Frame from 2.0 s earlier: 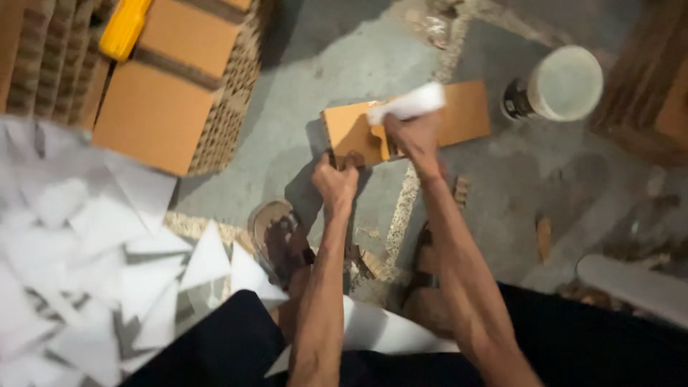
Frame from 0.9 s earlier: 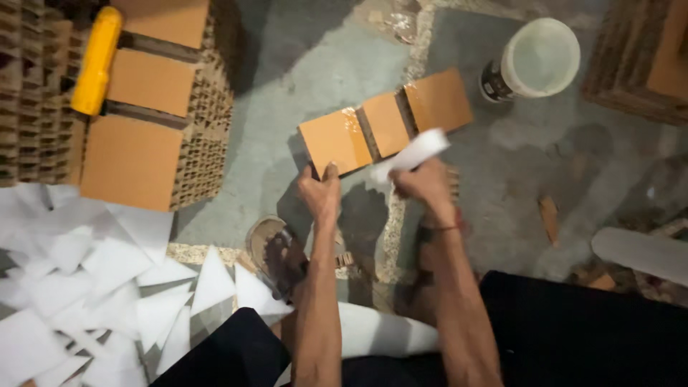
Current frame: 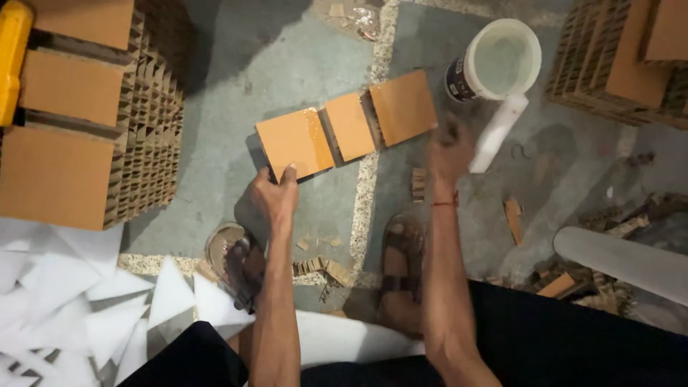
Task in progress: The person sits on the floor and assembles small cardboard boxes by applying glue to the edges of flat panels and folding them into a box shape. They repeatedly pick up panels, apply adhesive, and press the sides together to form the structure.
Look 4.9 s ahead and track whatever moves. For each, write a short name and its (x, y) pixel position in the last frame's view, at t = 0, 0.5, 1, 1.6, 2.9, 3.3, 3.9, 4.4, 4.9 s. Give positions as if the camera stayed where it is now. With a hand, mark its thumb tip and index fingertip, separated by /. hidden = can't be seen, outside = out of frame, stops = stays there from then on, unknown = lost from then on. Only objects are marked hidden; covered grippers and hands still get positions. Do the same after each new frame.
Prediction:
three-section honeycomb cardboard panel: (349, 127) (359, 134) (353, 125) (348, 131) (343, 123) (344, 121) (345, 123) (349, 141) (353, 130)
left hand: (291, 167)/(279, 173) (331, 156)/(300, 133) (364, 146)/(324, 133) (354, 148)/(318, 134) (335, 144)/(311, 123) (336, 144)/(309, 122) (341, 140)/(308, 123) (337, 156)/(311, 141) (343, 146)/(315, 131)
right hand: (436, 127)/(449, 120) (398, 132)/(414, 128) (368, 142)/(385, 131) (367, 144)/(382, 133) (357, 139)/(380, 120) (357, 136)/(385, 112) (347, 139)/(379, 125) (348, 156)/(375, 143) (362, 146)/(387, 129)

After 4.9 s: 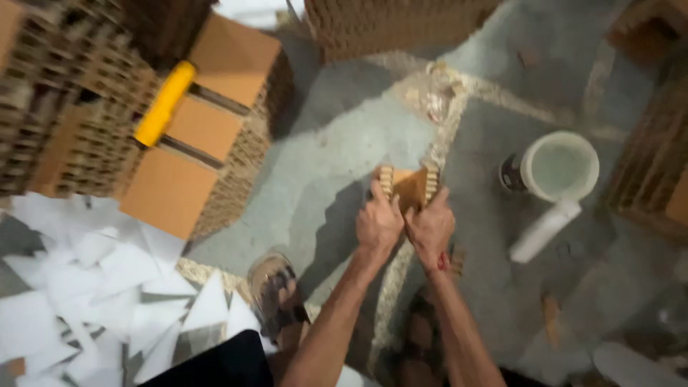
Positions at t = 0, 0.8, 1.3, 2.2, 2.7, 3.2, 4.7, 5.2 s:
thin rubber band: hidden hidden hidden hidden (465, 313) (464, 316) (417, 276) (397, 206)
left hand: (398, 198)/(375, 180) (397, 193)/(375, 179) (399, 192)/(378, 181) (367, 260)/(333, 229) (420, 301)/(432, 282) (437, 297)/(440, 280) (356, 248)/(371, 250) (339, 179)/(348, 147)
right hand: (413, 202)/(440, 192) (411, 201)/(440, 188) (411, 199)/(438, 189) (424, 260)/(439, 246) (464, 310)/(473, 312) (464, 312)/(473, 317) (466, 278)/(460, 270) (439, 218)/(452, 149)

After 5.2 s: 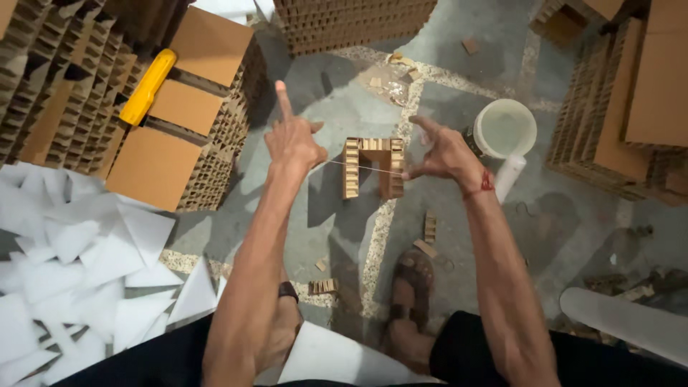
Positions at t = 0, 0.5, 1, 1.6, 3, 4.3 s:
thin rubber band: (368, 168) (368, 189) (370, 192) (366, 203) hidden hidden
left hand: (313, 153)/(318, 122) (340, 186)/(329, 168) (354, 203)/(342, 201) (327, 195)/(300, 172) (396, 163)/(348, 119) (371, 170)/(329, 144)
right hand: (408, 178)/(413, 114) (393, 186)/(399, 145) (391, 188)/(396, 148) (393, 193)/(397, 153) (397, 148)/(396, 148) (384, 161)/(410, 134)

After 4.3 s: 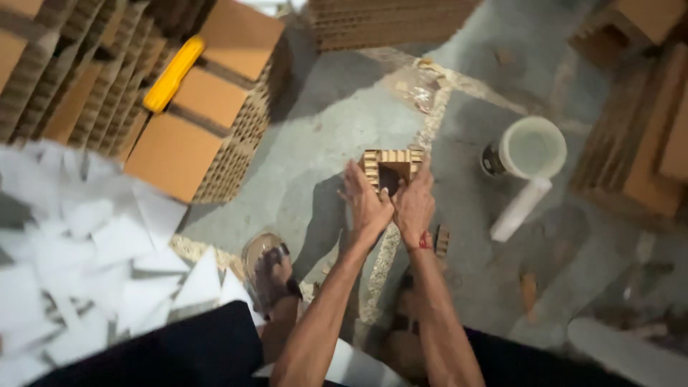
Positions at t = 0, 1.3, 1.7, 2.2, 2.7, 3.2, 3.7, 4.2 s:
three-section honeycomb cardboard panel: (392, 170) (384, 182) (378, 177) (376, 186) (379, 185) (375, 189) (374, 194) (370, 193)
thin rubber band: hidden hidden (378, 177) (376, 190) (379, 186) (375, 186) (375, 192) (370, 190)
left hand: (387, 187)/(348, 158) (365, 212)/(346, 181) (338, 191)/(331, 173) (354, 194)/(351, 150) (360, 186)/(352, 153) (355, 190)/(344, 162) (353, 195)/(344, 166) (348, 189)/(332, 171)
right hand: (401, 179)/(429, 155) (398, 211)/(415, 195) (421, 198)/(423, 186) (381, 204)/(396, 186) (385, 202)/(402, 184) (399, 188)/(408, 194) (394, 176)/(409, 195) (390, 212)/(396, 200)

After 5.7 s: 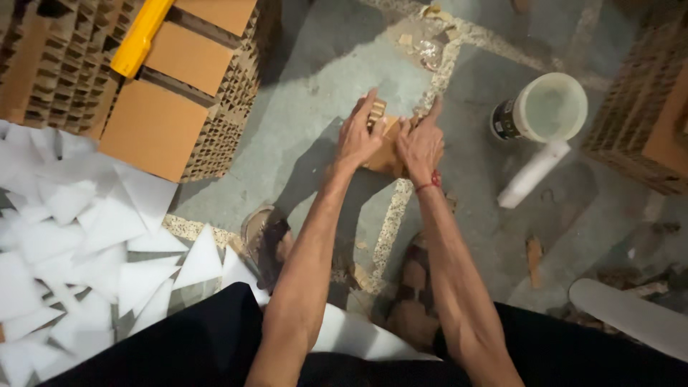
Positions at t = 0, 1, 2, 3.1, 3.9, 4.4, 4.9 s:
three-section honeycomb cardboard panel: (389, 140) (389, 133) (388, 130) (386, 121) (387, 126) (386, 125) (386, 137)
left hand: (383, 118)/(372, 86) (380, 117)/(370, 90) (381, 113)/(366, 89) (386, 115)/(362, 94) (386, 119)/(361, 99) (386, 117)/(362, 97) (384, 77)/(352, 58)
right hand: (404, 119)/(440, 96) (404, 109)/(426, 95) (403, 110)/(422, 97) (402, 100)/(413, 110) (407, 86)/(410, 104) stops

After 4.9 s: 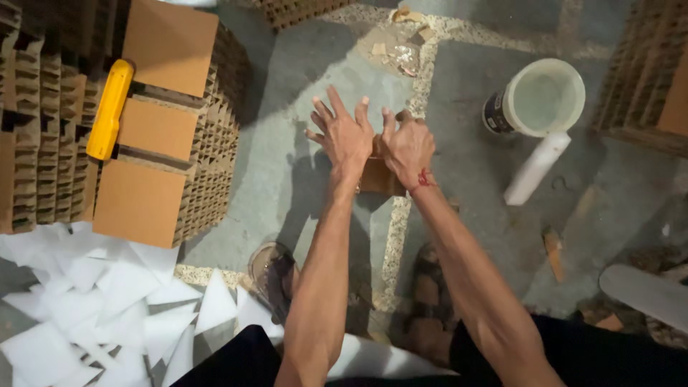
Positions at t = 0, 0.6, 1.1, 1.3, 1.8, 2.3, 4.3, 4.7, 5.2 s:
three-section honeycomb cardboard panel: (377, 161) (374, 161) (375, 162) (377, 161) (376, 184) (437, 210) hidden hidden hidden
left hand: (364, 102)/(329, 88) (358, 102)/(340, 91) (362, 133)/(336, 121) (363, 136)/(341, 123) (361, 149)/(334, 136) (431, 224)/(429, 188) (321, 184)/(321, 182) (330, 189)/(330, 195) (328, 181)/(331, 184)
right hand: (386, 112)/(398, 118) (382, 109)/(394, 113) (386, 146)/(426, 125) (388, 150)/(426, 129) (406, 153)/(439, 140) (436, 219)/(454, 199) outside (154, 180)/(129, 133) (94, 160)/(50, 141)

